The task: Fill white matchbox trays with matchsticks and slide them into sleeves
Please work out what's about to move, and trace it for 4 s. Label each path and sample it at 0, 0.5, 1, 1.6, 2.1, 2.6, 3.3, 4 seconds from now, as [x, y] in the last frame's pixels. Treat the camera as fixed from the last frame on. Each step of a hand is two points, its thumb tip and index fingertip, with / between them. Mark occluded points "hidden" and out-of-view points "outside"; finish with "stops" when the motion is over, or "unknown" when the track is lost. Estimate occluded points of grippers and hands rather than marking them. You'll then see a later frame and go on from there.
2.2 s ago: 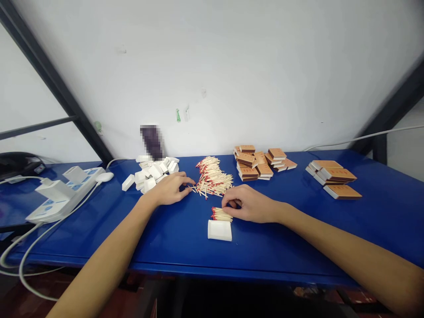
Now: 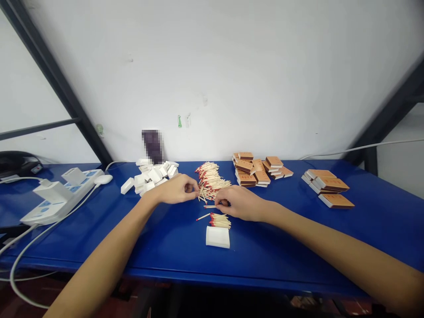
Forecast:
left hand: [199, 195]/[197, 197] [202, 221]/[201, 217] [210, 211]/[208, 212] [213, 203]/[211, 204] [219, 200]/[219, 204] [199, 195]/[205, 195] [203, 197]/[204, 201] [206, 193]/[207, 195]
right hand: [221, 206]/[219, 210] [231, 200]/[227, 202] [228, 205]/[224, 207] [230, 199]/[230, 202] [223, 194]/[219, 193] [220, 198]/[214, 197] [222, 193]/[222, 201] [222, 205]/[219, 208]

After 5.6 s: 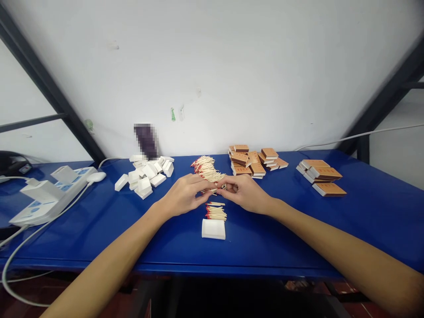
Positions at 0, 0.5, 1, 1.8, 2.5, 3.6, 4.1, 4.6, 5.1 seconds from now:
small bunch of red-tipped matchsticks: [216, 213] [216, 213] [216, 213] [216, 211] [217, 211] [217, 207] [217, 206] [216, 206] [216, 221]
left hand: [213, 191]/[216, 189] [216, 201]/[222, 191] [204, 191]/[209, 194] [206, 247]/[200, 229] [213, 254]/[204, 230] [211, 243]/[201, 224] [215, 244]/[204, 219] [214, 244]/[202, 219] [215, 245]/[199, 221]
right hand: [217, 190]/[217, 191] [225, 183]/[230, 182] [216, 201]/[212, 202] [220, 219]/[213, 207] [220, 218]/[212, 210] [217, 211]/[211, 208] [214, 208]/[210, 207] [217, 204]/[214, 204] [217, 224]/[213, 226]

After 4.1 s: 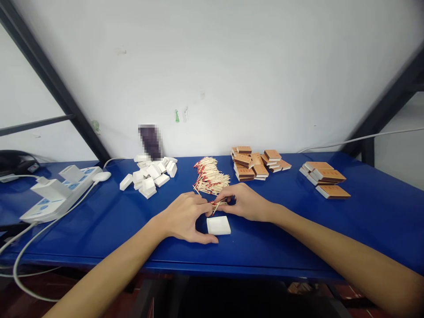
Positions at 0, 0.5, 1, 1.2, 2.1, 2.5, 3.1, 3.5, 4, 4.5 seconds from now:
white matchbox tray: [219, 225] [219, 226] [219, 227] [218, 227] [218, 227] [220, 226] [219, 227] [218, 227] [218, 227] [220, 237]
small bunch of red-tipped matchsticks: [220, 206] [219, 206] [220, 221] [218, 223] [218, 225] [220, 226] [219, 227] [217, 226] [217, 226] [220, 237]
left hand: [218, 244]/[207, 219] [217, 243]/[205, 219] [218, 244]/[203, 221] [219, 243]/[203, 222] [219, 242]/[204, 223] [220, 243]/[204, 221] [220, 243]/[203, 222] [219, 242]/[203, 222] [220, 243]/[204, 223] [216, 246]/[202, 227]
right hand: [217, 208]/[213, 208] [221, 205]/[217, 205] [221, 224]/[217, 225] [220, 228]/[215, 230] [220, 230]/[214, 234] [233, 224]/[225, 224] [228, 223]/[229, 228] [223, 225]/[227, 228] [222, 226]/[227, 229] [226, 214]/[230, 219]

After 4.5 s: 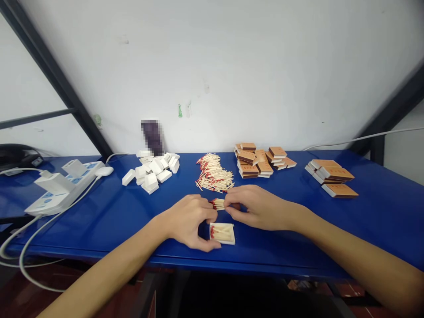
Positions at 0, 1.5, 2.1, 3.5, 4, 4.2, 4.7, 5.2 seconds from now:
white matchbox tray: [222, 233] [220, 225] [220, 230] [220, 222] stops
small bunch of red-tipped matchsticks: [222, 233] [220, 227] [220, 230] [220, 223] [220, 221] stops
left hand: [218, 242]/[204, 222] [219, 243]/[204, 220] [226, 240]/[230, 228] [214, 231]/[209, 211] [222, 234]/[213, 215] [223, 234]/[213, 214] [224, 235]/[213, 216] [221, 234]/[221, 217]
right hand: [229, 210]/[232, 216] [227, 208]/[221, 201] [224, 208]/[218, 208] [232, 203]/[227, 205] [225, 219]/[226, 225] [226, 219]/[228, 228] [221, 224]/[222, 229] [229, 195]/[223, 196]

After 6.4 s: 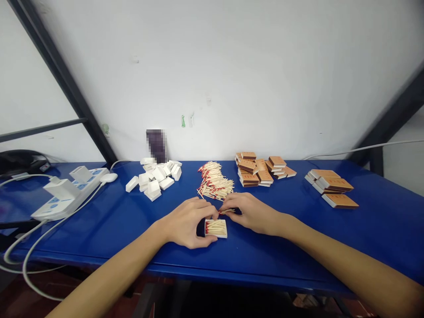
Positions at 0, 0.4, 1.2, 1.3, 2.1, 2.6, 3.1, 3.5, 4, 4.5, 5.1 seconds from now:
white matchbox tray: [216, 229] [216, 228] [216, 225] [215, 222] [215, 225] [217, 227] [215, 224] [216, 220] stops
small bunch of red-tipped matchsticks: [216, 229] [216, 228] [216, 225] [215, 222] [215, 224] [217, 226] [215, 224] [216, 220] stops
left hand: [214, 236]/[213, 221] [218, 241]/[217, 221] [218, 238]/[207, 220] [216, 234]/[204, 217] [220, 237]/[207, 218] [217, 237]/[219, 216] [218, 234]/[224, 221] [218, 229]/[217, 208] [218, 233]/[222, 215] [214, 227]/[223, 215] [215, 228]/[222, 214]
right hand: [226, 212]/[218, 215] [227, 211]/[219, 213] [224, 209]/[220, 213] [226, 205]/[222, 209] [216, 226]/[213, 229] [230, 203]/[228, 206] [230, 205]/[231, 210] [224, 214]/[227, 217] [238, 190]/[239, 196] [322, 179]/[318, 180] [265, 185]/[261, 177]

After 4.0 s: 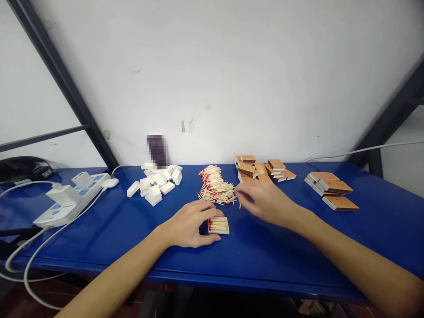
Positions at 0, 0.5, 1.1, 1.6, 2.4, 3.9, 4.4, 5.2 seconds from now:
brown matchbox sleeve: [264, 178] [264, 178] [265, 178] [264, 180] [238, 226] [346, 199] stops
left hand: [219, 238]/[223, 220] [215, 232]/[224, 220] [216, 234]/[223, 218] [217, 232]/[223, 218] [221, 237]/[225, 220] [219, 226]/[223, 227] [220, 226]/[222, 229] [178, 177]/[177, 169]
right hand: [238, 194]/[239, 200] [320, 183]/[316, 183] [265, 188]/[260, 181] [263, 187]/[260, 179] [254, 237]/[240, 227] [355, 208]/[346, 198] [351, 207]/[344, 206] [253, 193]/[249, 194]

